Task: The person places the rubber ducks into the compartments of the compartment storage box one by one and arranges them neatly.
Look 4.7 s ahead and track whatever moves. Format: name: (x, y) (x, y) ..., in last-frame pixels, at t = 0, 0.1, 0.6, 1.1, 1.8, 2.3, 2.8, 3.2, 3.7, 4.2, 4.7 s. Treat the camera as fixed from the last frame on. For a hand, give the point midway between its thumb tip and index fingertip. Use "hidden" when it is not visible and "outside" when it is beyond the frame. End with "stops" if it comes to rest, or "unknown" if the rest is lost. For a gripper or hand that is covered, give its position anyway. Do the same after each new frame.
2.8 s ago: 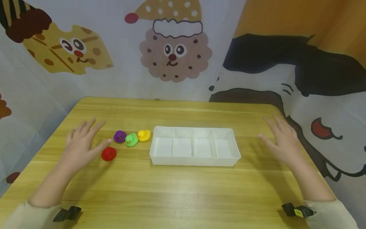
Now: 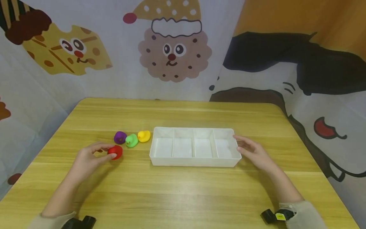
red rubber duck: (115, 152) (117, 152) (128, 148) (142, 140) (168, 136) (186, 137) (204, 137) (216, 136) (221, 138) (223, 142) (222, 145)
left hand: (115, 152) (117, 152) (128, 147) (143, 140) (171, 135) (190, 136) (208, 135) (221, 136) (227, 136) (229, 141) (228, 145)

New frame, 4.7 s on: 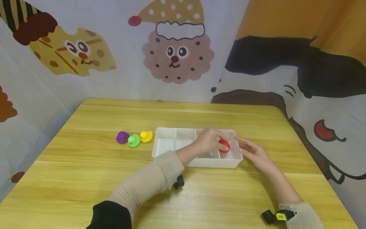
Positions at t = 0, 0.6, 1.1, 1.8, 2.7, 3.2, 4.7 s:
left hand: (230, 146) (230, 148) (230, 149) (229, 146) (212, 143) (188, 139) (125, 129)

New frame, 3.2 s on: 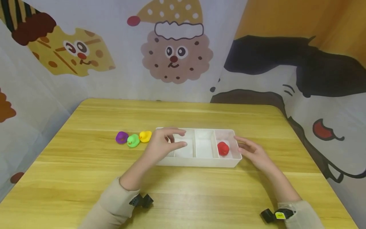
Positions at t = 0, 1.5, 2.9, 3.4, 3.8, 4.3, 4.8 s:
purple rubber duck: (122, 137) (122, 137) (121, 134) (125, 131) (134, 131) (149, 132) (170, 136)
left hand: (187, 139) (125, 129) (120, 132) (124, 129) (134, 129) (150, 131) (172, 136)

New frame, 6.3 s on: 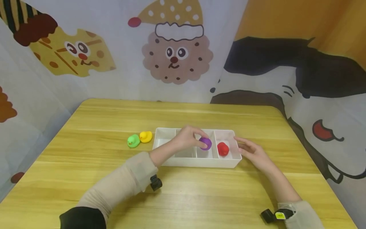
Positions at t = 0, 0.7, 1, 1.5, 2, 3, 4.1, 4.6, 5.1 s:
left hand: (210, 143) (209, 147) (208, 148) (208, 148) (205, 144) (180, 142) (139, 141) (132, 139) (133, 139)

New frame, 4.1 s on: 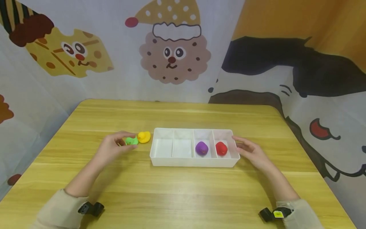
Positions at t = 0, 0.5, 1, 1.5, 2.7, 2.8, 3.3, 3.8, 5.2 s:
green rubber duck: (132, 141) (132, 141) (132, 141) (131, 141) (134, 140) (136, 140) (149, 140) (162, 140) (184, 145)
left hand: (137, 141) (131, 140) (131, 140) (129, 140) (132, 140) (134, 140) (148, 140) (161, 141) (184, 146)

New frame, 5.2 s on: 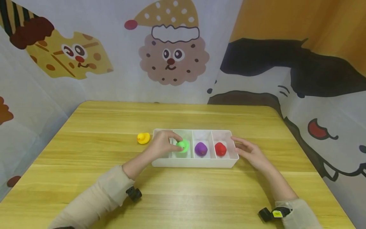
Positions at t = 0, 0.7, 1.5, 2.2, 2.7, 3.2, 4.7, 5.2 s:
left hand: (184, 146) (185, 149) (185, 147) (171, 138) (157, 133) (146, 133) (142, 136) (141, 133)

